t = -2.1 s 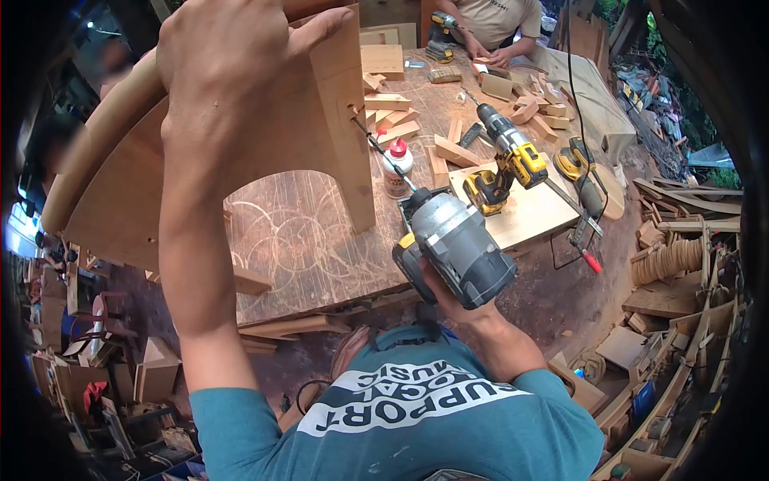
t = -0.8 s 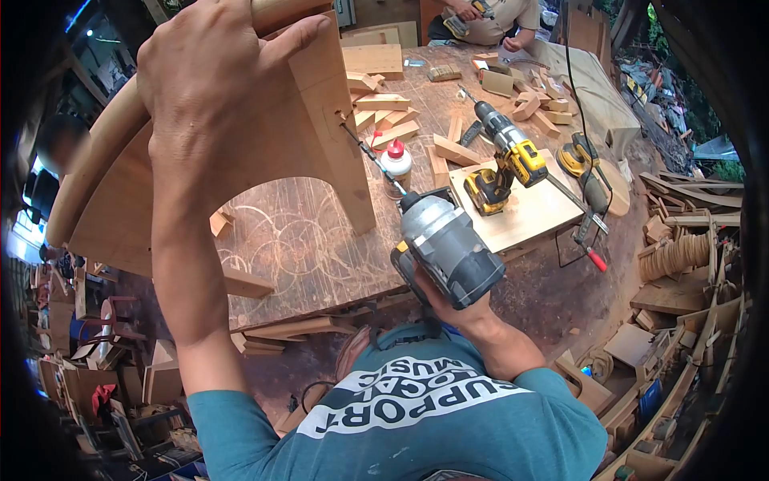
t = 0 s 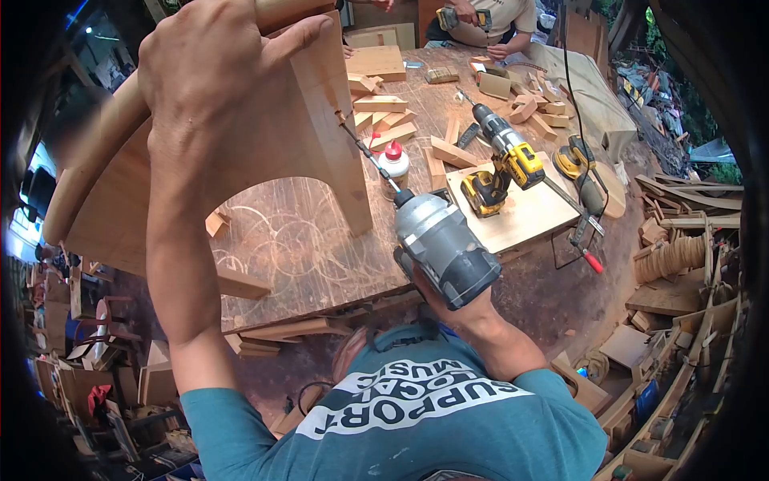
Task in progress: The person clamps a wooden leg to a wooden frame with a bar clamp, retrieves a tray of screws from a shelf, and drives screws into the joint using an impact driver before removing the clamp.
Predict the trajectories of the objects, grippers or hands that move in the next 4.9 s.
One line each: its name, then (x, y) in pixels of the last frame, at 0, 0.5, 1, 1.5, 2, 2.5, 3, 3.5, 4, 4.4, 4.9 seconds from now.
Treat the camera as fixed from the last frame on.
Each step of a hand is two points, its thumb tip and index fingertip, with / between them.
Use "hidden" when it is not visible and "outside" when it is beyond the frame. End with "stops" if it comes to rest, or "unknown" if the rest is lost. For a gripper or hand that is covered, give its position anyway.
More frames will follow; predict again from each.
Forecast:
grey and black impact driver: (445, 247) (442, 246) (440, 246) (431, 246) (426, 244) (461, 282) (486, 300) (461, 313) (447, 330) (435, 324) (440, 340)
arched wooden frame with leg: (262, 138) (262, 143) (259, 141) (261, 140) (254, 138) (233, 131) (229, 114) (226, 170) (224, 162) (221, 159) (225, 173)
left hand: (323, 25)/outside (319, 25)/(259, 5) (318, 24)/(257, 0) (328, 20)/outside (319, 33)/(270, 2) (273, 267)/(285, 265) (301, 78)/(345, 67) (324, 35)/(336, 48) (330, 38)/(336, 53) (326, 39)/(333, 52) (319, 40)/(326, 55)
right hand: (413, 273)/(419, 250) (409, 269)/(413, 245) (413, 270)/(418, 240) (410, 262)/(423, 207) (406, 260)/(424, 198) (438, 284)/(447, 240) (461, 296)/(474, 261) (442, 305)/(460, 260) (441, 312)/(456, 278) (431, 307)/(445, 270) (436, 318)/(449, 282)

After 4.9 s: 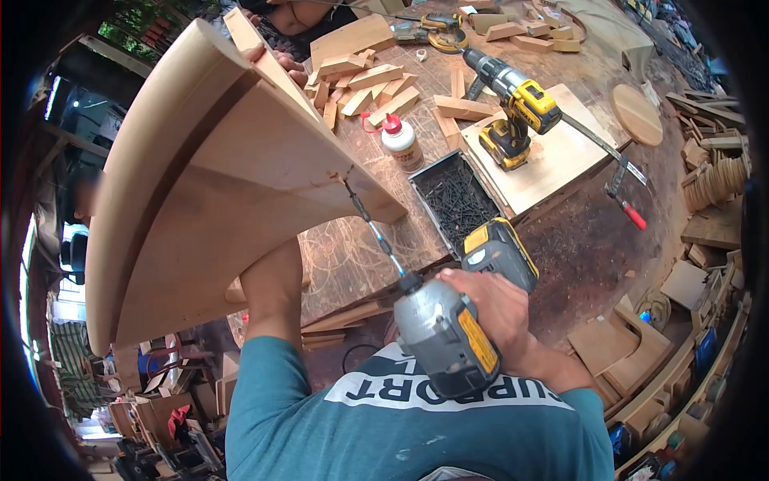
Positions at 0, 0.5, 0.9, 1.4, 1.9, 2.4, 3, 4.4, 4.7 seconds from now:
grey and black impact driver: (447, 337) (461, 343) (453, 344) (446, 332) (447, 326) (456, 330) (450, 319) (452, 313) (450, 312)
arched wooden frame with leg: (228, 198) (230, 224) (226, 232) (229, 241) (235, 248) (263, 250) (242, 262) (258, 281) (252, 277)
left hand: (263, 48)/(276, 58) (258, 51)/(278, 58) (256, 53)/(284, 54) (254, 54)/(282, 54) (250, 54)/(280, 56) stops
right hand: (444, 311)/(449, 272) (453, 317)/(453, 280) (452, 316)/(449, 279) (448, 302)/(442, 269) (451, 301)/(443, 264) (460, 304)/(448, 266) (452, 294)/(443, 256) (455, 288)/(445, 252) (455, 286)/(444, 251)

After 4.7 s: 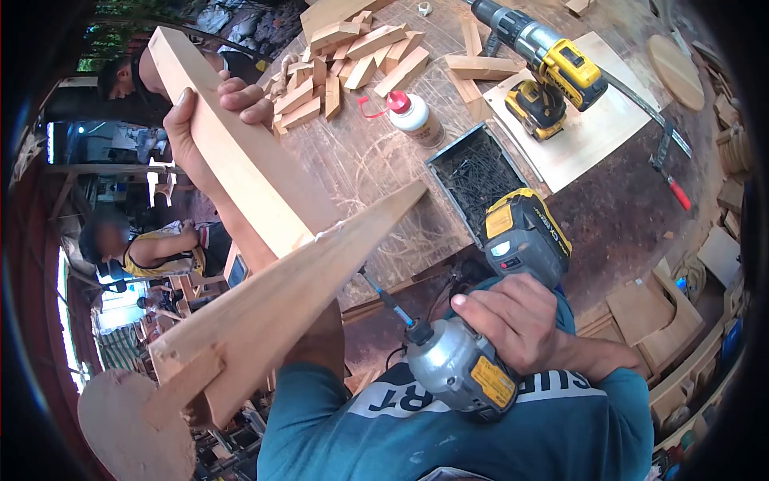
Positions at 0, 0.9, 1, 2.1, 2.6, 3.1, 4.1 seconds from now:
grey and black impact driver: (463, 366) (454, 378) (447, 370) (424, 345) (446, 401) (705, 251) (630, 69)
arched wooden frame with leg: (264, 315) (232, 250) (210, 248) (206, 221) (192, 184) (206, 206) (356, 399)
left hand: (178, 97)/(218, 77) (193, 80)/(227, 70) (199, 77)/(234, 71) (159, 145)/(176, 124) (202, 152)/(217, 128) (226, 235)/(229, 210) (337, 469)/(328, 454)
right hand: (472, 327)/(459, 298) (452, 337)/(448, 288) (443, 336)/(444, 285) (394, 326)/(401, 292) (441, 378)/(451, 345) (677, 233)/(699, 208) (610, 72)/(614, 67)

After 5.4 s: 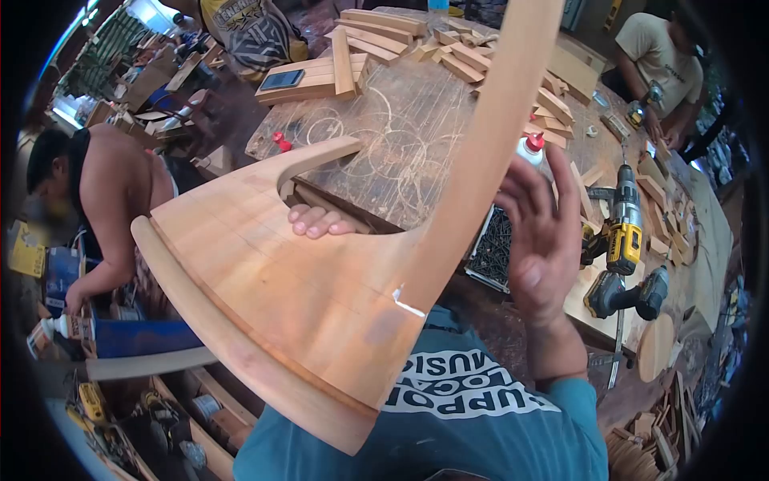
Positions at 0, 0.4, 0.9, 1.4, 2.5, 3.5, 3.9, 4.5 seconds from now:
arched wooden frame with leg: (300, 289) (308, 270) (339, 209) (356, 185) stops
tray of black screws: (490, 247) (490, 247) (490, 247) (490, 247) (516, 233) (541, 202) stops
white glue bottle with red cap: (531, 159) (531, 159) (531, 159) (531, 159) (531, 159) (531, 159) (543, 124) (593, 139)
left hand: (237, 286)/(251, 265) (250, 266)/(265, 253) (291, 230)/(315, 222) (321, 208)/(329, 205) (492, 263)/(494, 237) (519, 169)/(509, 136) (561, 141)/(551, 123) (591, 158)/(588, 136)
right hand: (516, 261)/(548, 145) (332, 193)/(387, 109) (352, 211)/(380, 173) (378, 193)/(399, 163) (534, 261)/(544, 255) (539, 258)/(556, 246) (545, 259)/(553, 251) (545, 260)/(553, 252)

